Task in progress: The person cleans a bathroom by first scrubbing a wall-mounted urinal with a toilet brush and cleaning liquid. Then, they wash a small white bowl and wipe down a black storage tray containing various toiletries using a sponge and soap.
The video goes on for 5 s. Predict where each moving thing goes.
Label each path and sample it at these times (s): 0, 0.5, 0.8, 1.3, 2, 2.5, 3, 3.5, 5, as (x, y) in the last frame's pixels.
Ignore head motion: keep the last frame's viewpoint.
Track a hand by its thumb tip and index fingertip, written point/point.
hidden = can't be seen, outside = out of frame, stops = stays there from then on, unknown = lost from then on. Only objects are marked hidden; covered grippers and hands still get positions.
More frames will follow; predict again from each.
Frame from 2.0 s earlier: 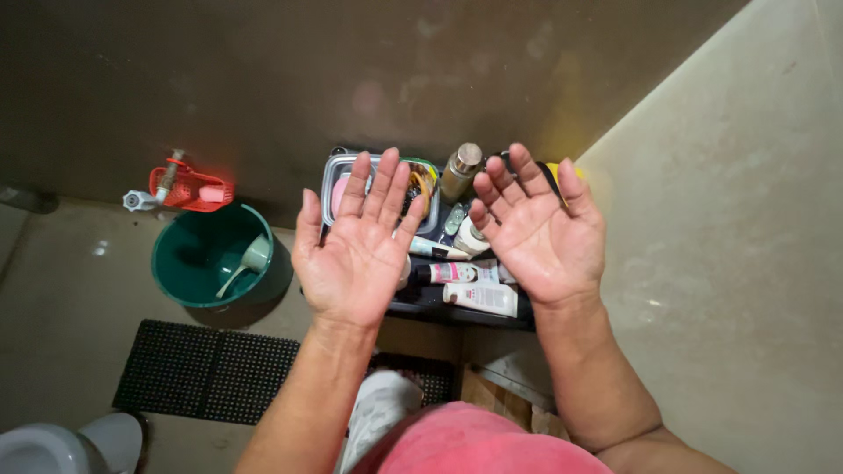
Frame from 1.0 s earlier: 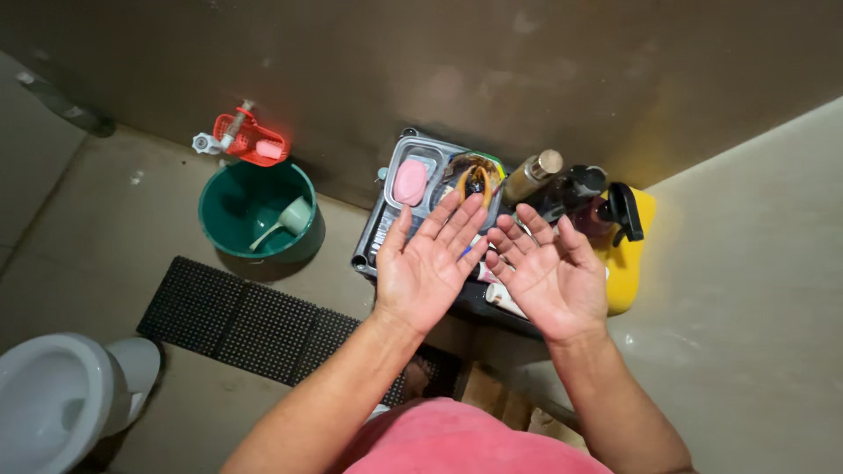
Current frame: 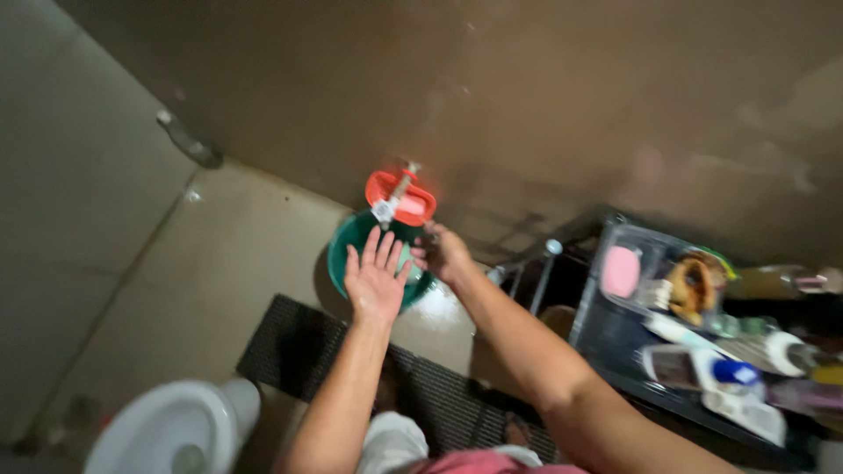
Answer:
light green water dipper: (407, 266) (407, 266) (407, 266) (407, 266) (407, 266) (412, 267) (386, 269) (370, 258) (522, 245)
white faucet knob: (382, 211) (386, 212) (385, 215) (393, 213) (384, 174) stops
left hand: (348, 247)/(377, 228) (313, 250)/(344, 236) (317, 250)/(349, 235) (311, 253)/(340, 237) (319, 271)/(336, 260) (341, 273)/(353, 265) (329, 282)/(341, 273) (357, 277)/(358, 284) (547, 284)/(541, 294)
right hand: (429, 222)/(422, 226) (380, 207)/(390, 215) (382, 249)/(373, 239) (400, 243)/(401, 240) (376, 292)/(370, 287) (375, 271)/(372, 278) (379, 290)/(380, 293) (373, 307)/(370, 301) (590, 245)/(575, 252)

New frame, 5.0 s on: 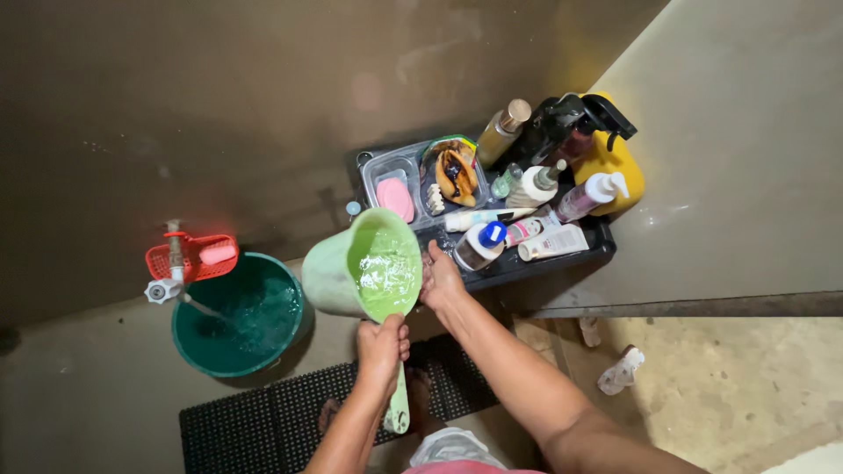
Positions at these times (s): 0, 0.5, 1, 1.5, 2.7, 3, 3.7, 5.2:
light green water dipper: (371, 279) (333, 302) (341, 340) (291, 379) (273, 381) stops
white bottle with blue cap: (478, 246) (478, 246) (500, 289) (335, 418) outside outside outside outside
left hand: (401, 314)/(402, 328) (356, 330)/(356, 335) (348, 363)/(349, 368) (286, 379)/(291, 375) outside outside outside outside
right hand: (431, 238)/(421, 255) (434, 276)/(447, 257) (495, 279)/(516, 259) (344, 398)/(346, 371) outside outside outside outside

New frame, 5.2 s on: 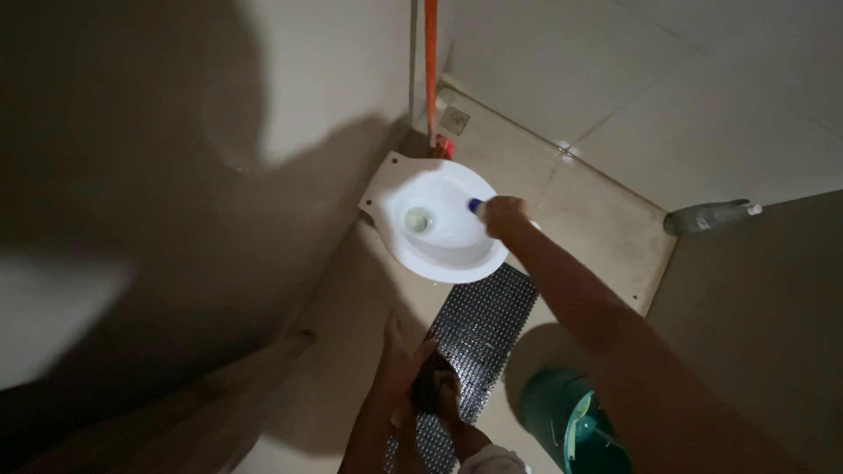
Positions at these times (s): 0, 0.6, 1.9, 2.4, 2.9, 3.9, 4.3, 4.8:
white bottle with blue cap: (502, 216) (538, 250) (489, 284) (617, 447) outside outside stops
left hand: (434, 341)/(393, 309) (446, 332)/(405, 296) (469, 328)/(443, 281) (613, 469)/(599, 407) outside outside outside outside
right hand: (495, 230)/(493, 220) (523, 254)/(518, 246) (476, 287)/(483, 280) (578, 449)/(611, 432) outside outside outside outside

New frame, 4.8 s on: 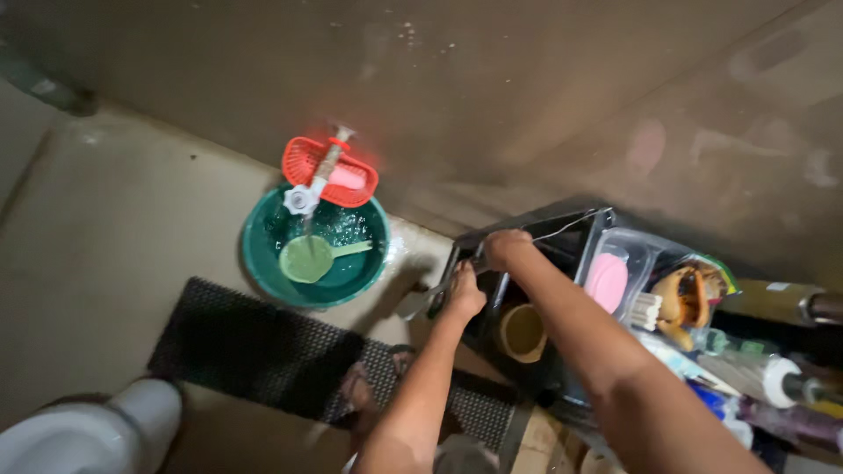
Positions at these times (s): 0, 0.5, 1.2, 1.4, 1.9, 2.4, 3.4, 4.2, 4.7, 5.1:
long-handled pale blue toilet brush: (450, 282) (458, 280) (440, 289) (399, 304) (266, 389) (156, 385) (135, 420) (124, 402) (120, 418) (121, 407)
left hand: (479, 287)/(470, 257) (491, 265)/(490, 244) (474, 306)/(472, 288) (429, 330)/(421, 303) (255, 419)/(237, 396) outside outside outside outside outside
right hand: (493, 259)/(495, 253) (528, 234)/(536, 241) (527, 218)/(528, 215) (466, 249)/(463, 240) (270, 408)/(250, 396) (141, 442)/(153, 433) outside (59, 471)/(64, 471) outside outside/(53, 469)

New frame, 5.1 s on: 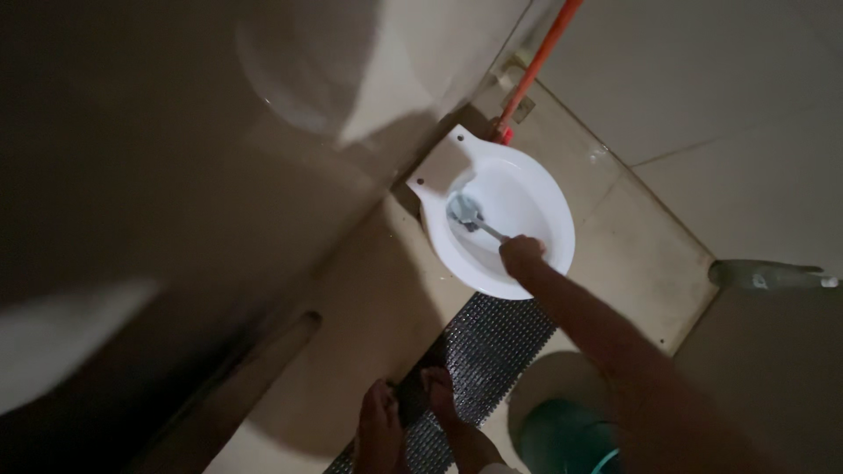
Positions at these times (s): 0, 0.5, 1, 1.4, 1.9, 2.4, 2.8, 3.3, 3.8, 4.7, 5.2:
long-handled pale blue toilet brush: (493, 232) (494, 258) (509, 231) (539, 247) (504, 243) (492, 229) (525, 272) (502, 243) (552, 300) (611, 314) (471, 250)
left hand: (392, 399)/(381, 382) (396, 401)/(379, 382) (410, 403)/(398, 384) (428, 401)/(419, 371) (435, 401)/(425, 372) (430, 405)/(416, 379) (426, 400)/(412, 378) (401, 408)/(391, 390) (399, 427)/(387, 408) (419, 425)/(402, 393) (413, 421)/(401, 398)
right hand: (514, 257)/(517, 240) (530, 299)/(514, 267) (509, 282)/(508, 258) (539, 297)/(538, 275) (505, 282)/(507, 261) (495, 273)/(491, 266) (537, 301)/(535, 298) (519, 273)/(521, 268) (570, 313)/(561, 303) (622, 352)/(622, 327) (496, 291)/(495, 285)

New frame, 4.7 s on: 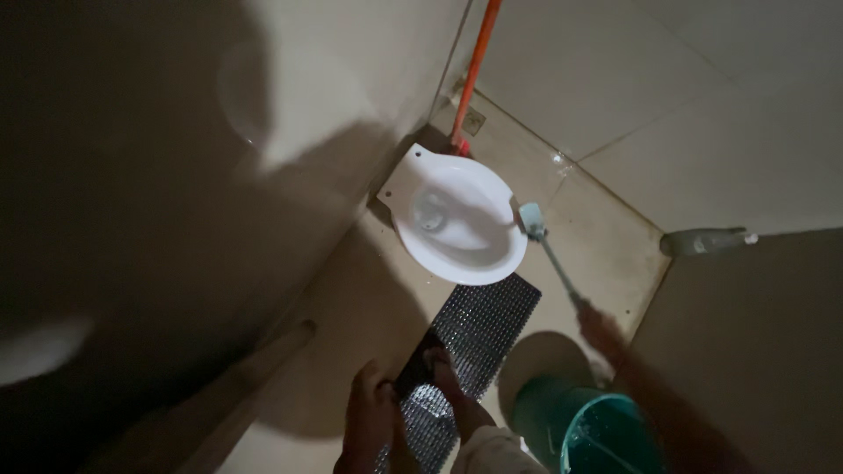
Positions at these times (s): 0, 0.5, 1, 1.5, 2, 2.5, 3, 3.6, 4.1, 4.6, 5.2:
long-handled pale blue toilet brush: (560, 270) (430, 229) (545, 287) (528, 261) (447, 230) (481, 227) (466, 220) (484, 231) (445, 233) (458, 217) (468, 260)
left hand: (390, 384)/(372, 359) (386, 385)/(374, 367) (390, 379)/(376, 355) (388, 379)/(369, 361) (374, 367)/(368, 357) (382, 376)/(377, 368) (378, 387)/(371, 376) (376, 386)/(370, 373) (371, 381)/(377, 389) (363, 402)/(360, 395) (384, 392)/(364, 385)
right hand: (572, 302)/(571, 280) (457, 263)/(457, 259) (516, 328)/(515, 306) (553, 292)/(549, 269) (457, 261)/(459, 255) (494, 252)/(490, 265) (484, 225)/(480, 229) (512, 233)/(506, 236) (464, 252)/(454, 242) (483, 234)/(481, 224) (500, 307)/(495, 288)

